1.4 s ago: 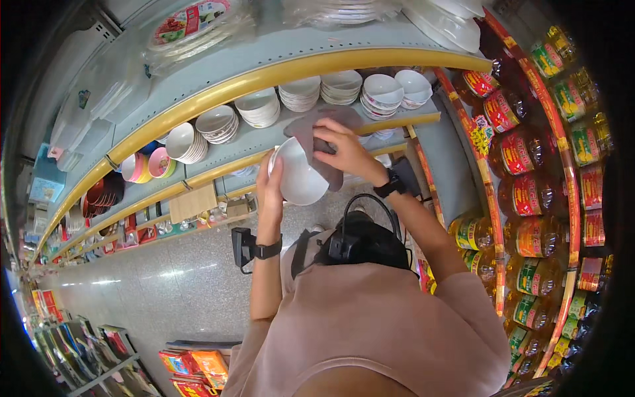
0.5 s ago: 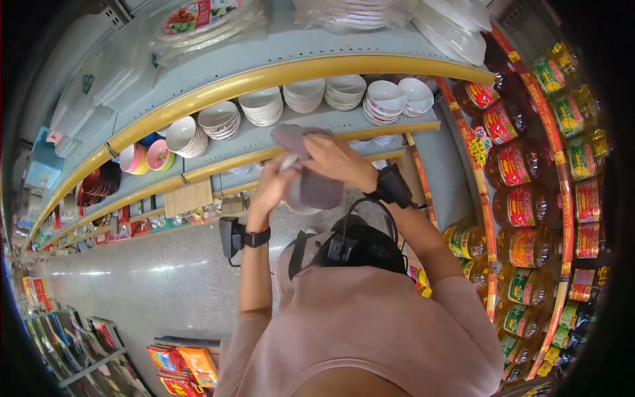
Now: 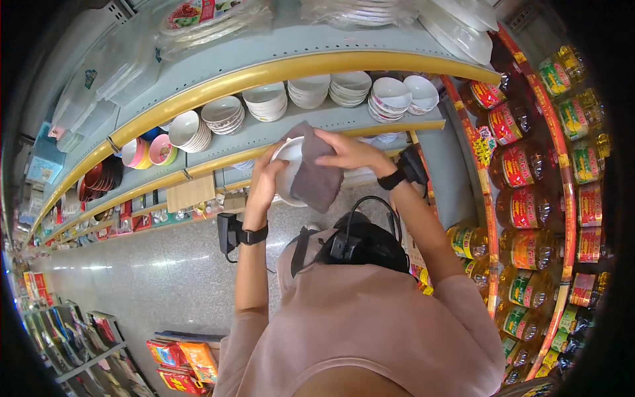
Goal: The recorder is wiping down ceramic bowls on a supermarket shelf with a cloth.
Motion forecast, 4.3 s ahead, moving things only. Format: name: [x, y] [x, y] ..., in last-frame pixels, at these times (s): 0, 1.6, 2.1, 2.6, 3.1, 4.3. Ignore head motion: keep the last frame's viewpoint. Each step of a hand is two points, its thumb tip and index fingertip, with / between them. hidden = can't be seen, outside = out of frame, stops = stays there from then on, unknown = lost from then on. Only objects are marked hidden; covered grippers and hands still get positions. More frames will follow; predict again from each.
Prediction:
gray-purple cloth: [316, 174] [324, 164] [311, 168] [330, 164] [309, 189] [311, 136]
white ceramic bowl: [293, 173] [299, 160] [290, 157] [298, 172] [290, 151] [278, 137]
left hand: [283, 163]/[288, 145] [287, 163]/[270, 143] [284, 174]/[274, 139] [284, 173]/[283, 141] [275, 173]/[266, 144] [270, 147]/[263, 128]
right hand: [316, 164]/[307, 135] [319, 144]/[320, 122] [311, 148]/[318, 136] [319, 145]/[316, 134] [316, 162]/[319, 158] [305, 183]/[294, 171]

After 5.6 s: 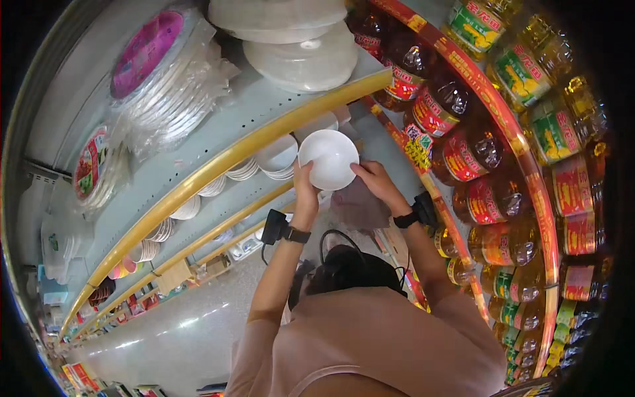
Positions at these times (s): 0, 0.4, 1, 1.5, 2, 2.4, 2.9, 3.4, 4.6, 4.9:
gray-purple cloth: [359, 206] [366, 164] [354, 161] [334, 193] [324, 203] [341, 239] [259, 300] [175, 232] [151, 241] [138, 253]
white ceramic bowl: [328, 160] [329, 127] [311, 129] stops
stack of floral ceramic bowls: [278, 162] [278, 162] [278, 162] [282, 168] [287, 174] [290, 203] [168, 248] [102, 206] [96, 197] [105, 188]
white bowl with pink floral pattern: [276, 153] [276, 153] [276, 153] [279, 160] [284, 168] [282, 195] [144, 262] [82, 204] [82, 191] [65, 211]
left hand: [307, 163]/[307, 152] [307, 139]/[297, 136] [262, 181]/[260, 181] [264, 165]/[269, 168] [271, 177]/[277, 166] [279, 222]/[285, 205] [151, 270]/[170, 228] [83, 212]/[108, 189] [86, 193]/[91, 192] [71, 211]/[69, 196]
right hand: [349, 166]/[352, 172] [344, 129]/[354, 135] [337, 126]/[344, 129] [315, 179]/[311, 158] [302, 188]/[301, 159] [318, 223]/[317, 176] [214, 269]/[209, 196] [131, 220]/[128, 189] [103, 226]/[101, 159] [93, 247]/[80, 174]

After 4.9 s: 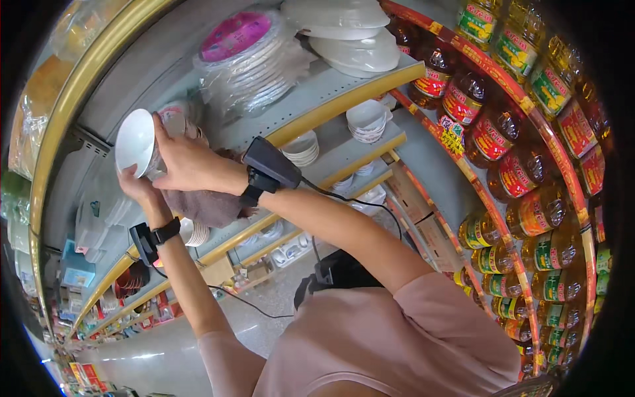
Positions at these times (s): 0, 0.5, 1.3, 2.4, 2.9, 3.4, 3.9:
gray-purple cloth: [208, 201] [285, 254] [294, 209] [298, 227] [287, 234] [268, 223] [285, 225]
white bowl with pink floral pattern: [139, 144] [192, 247] [264, 248] [261, 233] [250, 224] [247, 227] [255, 218]
left hand: [131, 165]/[131, 153] [189, 264]/[187, 244] [250, 259]/[248, 223] [251, 240]/[249, 209] [245, 231]/[239, 211] [249, 232]/[243, 211] [256, 232]/[243, 220]
right hand: [158, 187]/[164, 116] [255, 269]/[239, 231] [303, 171]/[294, 184] [279, 210]/[277, 208] [267, 212]/[276, 203] [258, 212]/[254, 201] [271, 204]/[274, 196]

